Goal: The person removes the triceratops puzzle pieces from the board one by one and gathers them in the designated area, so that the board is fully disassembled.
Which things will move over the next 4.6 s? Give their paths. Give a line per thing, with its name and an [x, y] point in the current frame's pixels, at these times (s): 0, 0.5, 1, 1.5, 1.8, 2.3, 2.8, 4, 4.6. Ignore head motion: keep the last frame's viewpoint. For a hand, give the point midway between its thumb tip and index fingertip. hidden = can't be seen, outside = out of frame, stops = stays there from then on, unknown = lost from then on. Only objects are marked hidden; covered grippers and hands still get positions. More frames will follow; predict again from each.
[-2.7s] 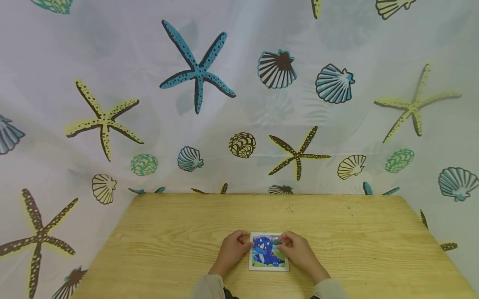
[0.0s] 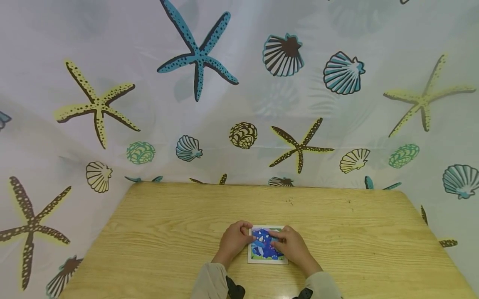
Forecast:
blue and lilac corner puzzle piece: [257, 234] [258, 234] [255, 231] [243, 227] [220, 227] [205, 231] [205, 233] hidden [204, 234]
left hand: [240, 224] [241, 223] [238, 219] [227, 216] [207, 216] [192, 220] [191, 221] [208, 218] [236, 219]

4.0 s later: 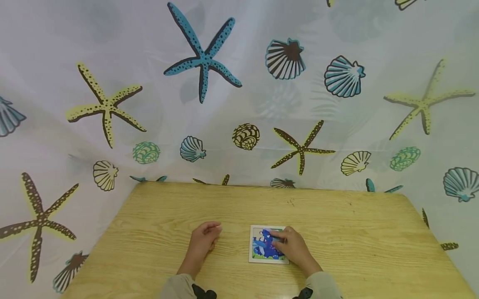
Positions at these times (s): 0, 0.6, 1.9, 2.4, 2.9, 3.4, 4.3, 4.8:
dark blue edge puzzle piece with pale sky: [266, 234] [266, 234] [266, 234] [266, 234] [267, 235] [267, 234] [264, 232] [251, 230]
left hand: [211, 218] [238, 219] [248, 226] [248, 226] [248, 227] [248, 224] [246, 221] [232, 220]

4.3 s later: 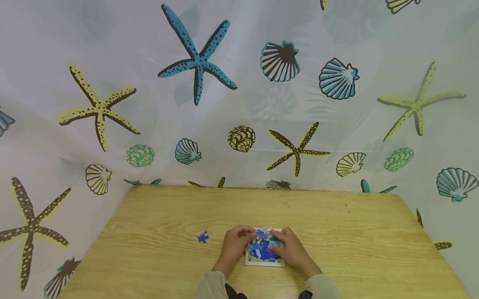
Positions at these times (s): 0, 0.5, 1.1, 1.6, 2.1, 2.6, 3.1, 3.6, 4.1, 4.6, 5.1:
dark blue edge puzzle piece with pale sky: [260, 234] [247, 232] [223, 232] stops
left hand: [242, 223] [228, 222] [207, 222] [204, 224] [204, 223] [214, 222] [241, 223] [254, 227] [255, 232] stops

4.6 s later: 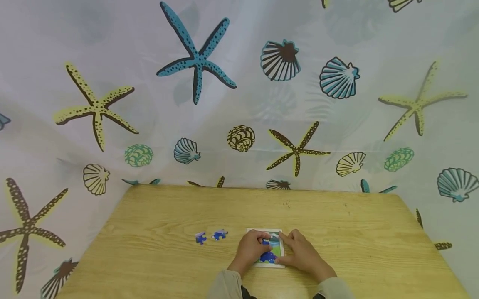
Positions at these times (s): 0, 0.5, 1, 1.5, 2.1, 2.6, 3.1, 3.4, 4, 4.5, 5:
teal mountain corner puzzle piece: [274, 238] [274, 237] [274, 237] [273, 235] [258, 237] [220, 247] [212, 252] stops
left hand: [256, 234] [256, 234] [255, 230] [254, 227] [240, 229] [207, 238] [199, 243] [198, 242] [197, 240] [203, 241] [230, 231]

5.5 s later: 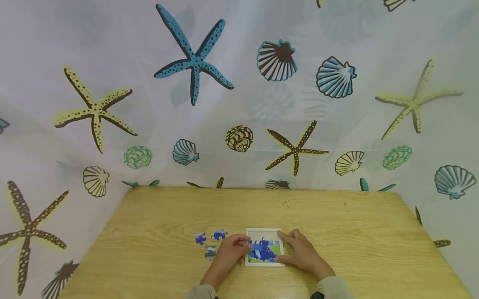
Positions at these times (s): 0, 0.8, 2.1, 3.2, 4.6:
light blue edge puzzle piece: [255, 248] [255, 248] [254, 246] [231, 247] hidden
left hand: [238, 232] [240, 236] [239, 235] [218, 232] [239, 237]

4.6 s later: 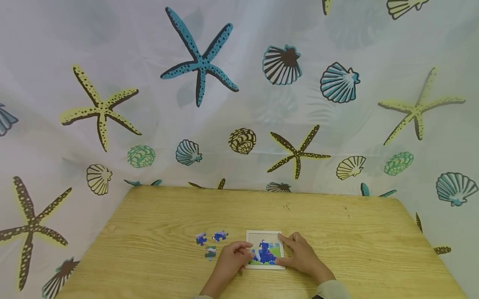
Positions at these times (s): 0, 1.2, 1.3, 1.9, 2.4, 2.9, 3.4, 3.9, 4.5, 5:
dark blue interior puzzle piece: [264, 248] [264, 248] [264, 248] [264, 248] [264, 248] [264, 247] [264, 245] [272, 242] [297, 243] [296, 245]
right hand: [260, 236] [251, 233] [250, 235] [250, 238] [250, 238] [250, 238] [250, 236] [258, 229] [281, 229] [282, 227]

